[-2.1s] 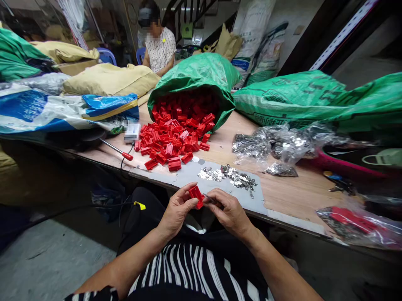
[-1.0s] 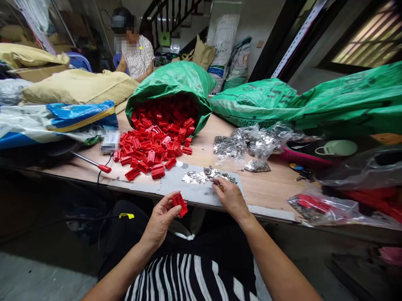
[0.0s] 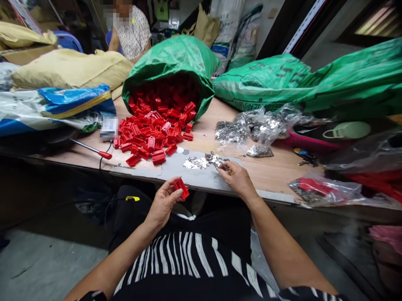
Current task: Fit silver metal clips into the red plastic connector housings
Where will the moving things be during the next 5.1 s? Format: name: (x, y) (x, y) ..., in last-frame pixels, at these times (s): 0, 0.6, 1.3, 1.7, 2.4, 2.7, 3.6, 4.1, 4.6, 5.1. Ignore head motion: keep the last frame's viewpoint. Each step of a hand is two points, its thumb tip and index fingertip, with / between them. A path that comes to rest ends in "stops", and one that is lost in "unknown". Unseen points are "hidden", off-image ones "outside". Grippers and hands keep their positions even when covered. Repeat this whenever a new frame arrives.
red plastic connector housing: (182, 189) (182, 191) (184, 189) (184, 192) (187, 195) (187, 196) (190, 198) (183, 188) (180, 186) (181, 182)
small yellow-handled screwdriver: (224, 170) (225, 174) (210, 179) (198, 186) (201, 186) (202, 188) (202, 192) (215, 174) (212, 165) (218, 166)
left hand: (183, 190)/(180, 178) (186, 193)/(179, 182) (190, 194)/(184, 182) (191, 197)/(189, 183) (193, 201)/(191, 188) (194, 201)/(192, 189) (196, 206)/(193, 192) (186, 192)/(181, 183) (184, 189)/(179, 183) (182, 180)/(180, 169)
right hand: (221, 170)/(220, 170) (218, 175)/(215, 173) (203, 181)/(202, 182) (193, 188)/(190, 190) (192, 191)/(198, 189) (193, 194)/(197, 190) (195, 199)/(197, 195) (203, 175)/(204, 175) (208, 166)/(207, 167) (210, 167)/(210, 169)

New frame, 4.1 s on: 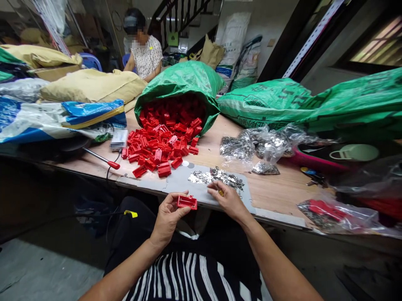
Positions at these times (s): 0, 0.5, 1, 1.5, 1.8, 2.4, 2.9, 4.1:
red plastic connector housing: (187, 202) (184, 200) (186, 196) (192, 194) (194, 195) (186, 188) (187, 189) (186, 194)
small yellow-handled screwdriver: (219, 190) (216, 180) (223, 181) (210, 194) (210, 197) (203, 194) (200, 195) (206, 199)
left hand: (190, 207)/(185, 197) (188, 203)/(183, 196) (187, 194)/(185, 183) (194, 193)/(193, 179) (196, 194)/(196, 181) (192, 194)/(191, 181) (192, 195)/(195, 181) (195, 198)/(191, 188)
right hand: (208, 190)/(208, 189) (212, 180)/(211, 182) (215, 182)/(215, 183) (200, 198)/(201, 201) (201, 204)/(201, 199) (202, 195)/(198, 191) (200, 195)/(195, 194) (205, 202)/(199, 196)

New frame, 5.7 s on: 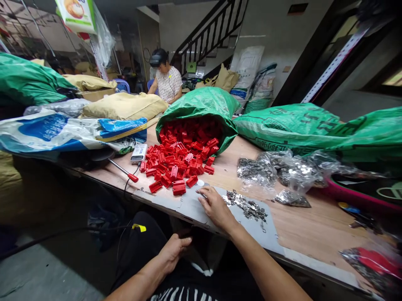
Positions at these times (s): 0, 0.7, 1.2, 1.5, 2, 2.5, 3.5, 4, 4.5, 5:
red plastic connector housing: (192, 181) (196, 207) (203, 241) (202, 241) (201, 241) (199, 241) (211, 230) (210, 233) (211, 235) (214, 241)
small yellow-handled screwdriver: (204, 196) (211, 213) (246, 232) (267, 225) (270, 228) (276, 229) (232, 231) (236, 230) (235, 233) (230, 233)
left hand: (194, 238)/(194, 233) (195, 234)/(196, 220) (204, 243)/(202, 230) (203, 243)/(199, 229) (202, 242)/(198, 230) (200, 242)/(197, 230) (215, 238)/(214, 221) (214, 240)/(213, 222) (214, 243)/(213, 225) (216, 248)/(218, 233)
right hand: (201, 197)/(195, 192) (204, 213)/(195, 208) (237, 230)/(231, 229) (261, 222)/(258, 222) (262, 225)/(265, 229) (271, 226)/(270, 233) (225, 231)/(220, 229) (224, 230)/(218, 228) (220, 235)/(221, 234) (219, 237)/(226, 238)

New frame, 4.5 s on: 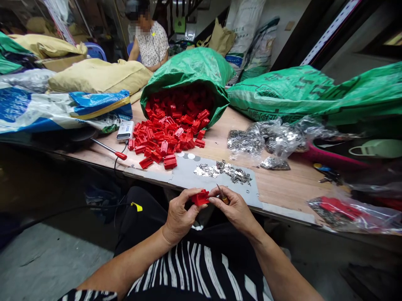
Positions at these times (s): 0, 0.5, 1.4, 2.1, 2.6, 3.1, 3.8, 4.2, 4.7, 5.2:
red plastic connector housing: (200, 198) (203, 202) (200, 198) (191, 191) (190, 185) (197, 190) (196, 192) (191, 182) stops
small yellow-handled screwdriver: (222, 195) (218, 195) (219, 194) (217, 173) (215, 180) (211, 189) (212, 191) (208, 187) (207, 188) (203, 190)
left hand: (204, 204)/(203, 190) (205, 208)/(207, 196) (200, 203)/(196, 192) (192, 194)/(189, 185) (194, 188)/(191, 175) (199, 194)/(200, 181) (203, 198)/(198, 185) (195, 187)/(197, 176) stops
right hand: (209, 197)/(210, 197) (208, 199)/(214, 200) (210, 197)/(211, 195) (212, 173)/(212, 174) (205, 180)/(209, 179) (200, 192)/(205, 189) (201, 194)/(204, 190) (206, 188)/(202, 182) (204, 189)/(200, 187) (204, 189)/(200, 190)

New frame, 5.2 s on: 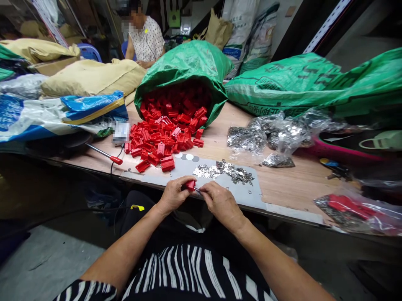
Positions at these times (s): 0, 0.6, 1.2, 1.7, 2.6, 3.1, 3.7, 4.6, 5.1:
red plastic connector housing: (190, 186) (189, 186) (193, 197) (193, 201) hidden hidden hidden hidden hidden
red plastic connector housing: (167, 164) (167, 164) (167, 164) (167, 164) (167, 164) (168, 165) (192, 189) (199, 199) (200, 203)
small yellow-handled screwdriver: (203, 192) (210, 188) (207, 199) (205, 198) (240, 179) (237, 185) (233, 182) (225, 185) (217, 197)
left hand: (194, 190)/(198, 180) (195, 191)/(194, 183) (189, 189)/(192, 191) (190, 194)/(190, 197) (176, 183)/(174, 169) (170, 173)/(167, 166) (190, 188)/(192, 177) (194, 191)/(200, 193) (199, 193)/(204, 195)
right hand: (203, 191)/(200, 192) (209, 190)/(204, 186) (202, 203)/(194, 190) (204, 196)/(195, 193) (237, 180)/(237, 180) (233, 184)/(232, 185) (230, 183)/(227, 182) (214, 185)/(214, 186) (210, 196)/(207, 197)

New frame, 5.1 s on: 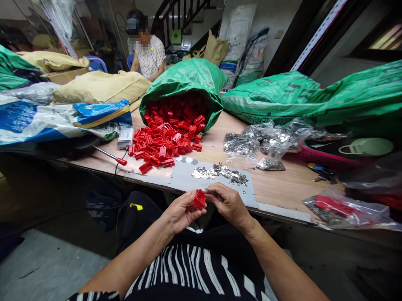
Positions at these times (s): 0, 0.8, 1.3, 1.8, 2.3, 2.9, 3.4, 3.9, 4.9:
red plastic connector housing: (199, 200) (199, 204) (201, 207) (201, 194) (201, 201) (193, 192) (186, 187) (188, 188) (196, 190)
small yellow-handled screwdriver: (213, 194) (214, 198) (214, 196) (219, 191) (216, 197) (214, 184) (210, 175) (217, 177) (212, 191)
left hand: (197, 192)/(202, 194) (199, 194)/(201, 198) (202, 196)/(202, 199) (205, 198)/(201, 184) (206, 207)/(204, 197) (196, 197)/(194, 188) (188, 190)/(188, 178) (191, 188)/(189, 177) (197, 190)/(198, 179)
right hand: (207, 193)/(204, 194) (207, 197)/(205, 203) (205, 199)/(211, 200) (209, 191)/(214, 194) (207, 198)/(209, 196) (204, 187)/(203, 185) (207, 176)/(207, 179) (210, 177)/(211, 177) (203, 198)/(205, 194)

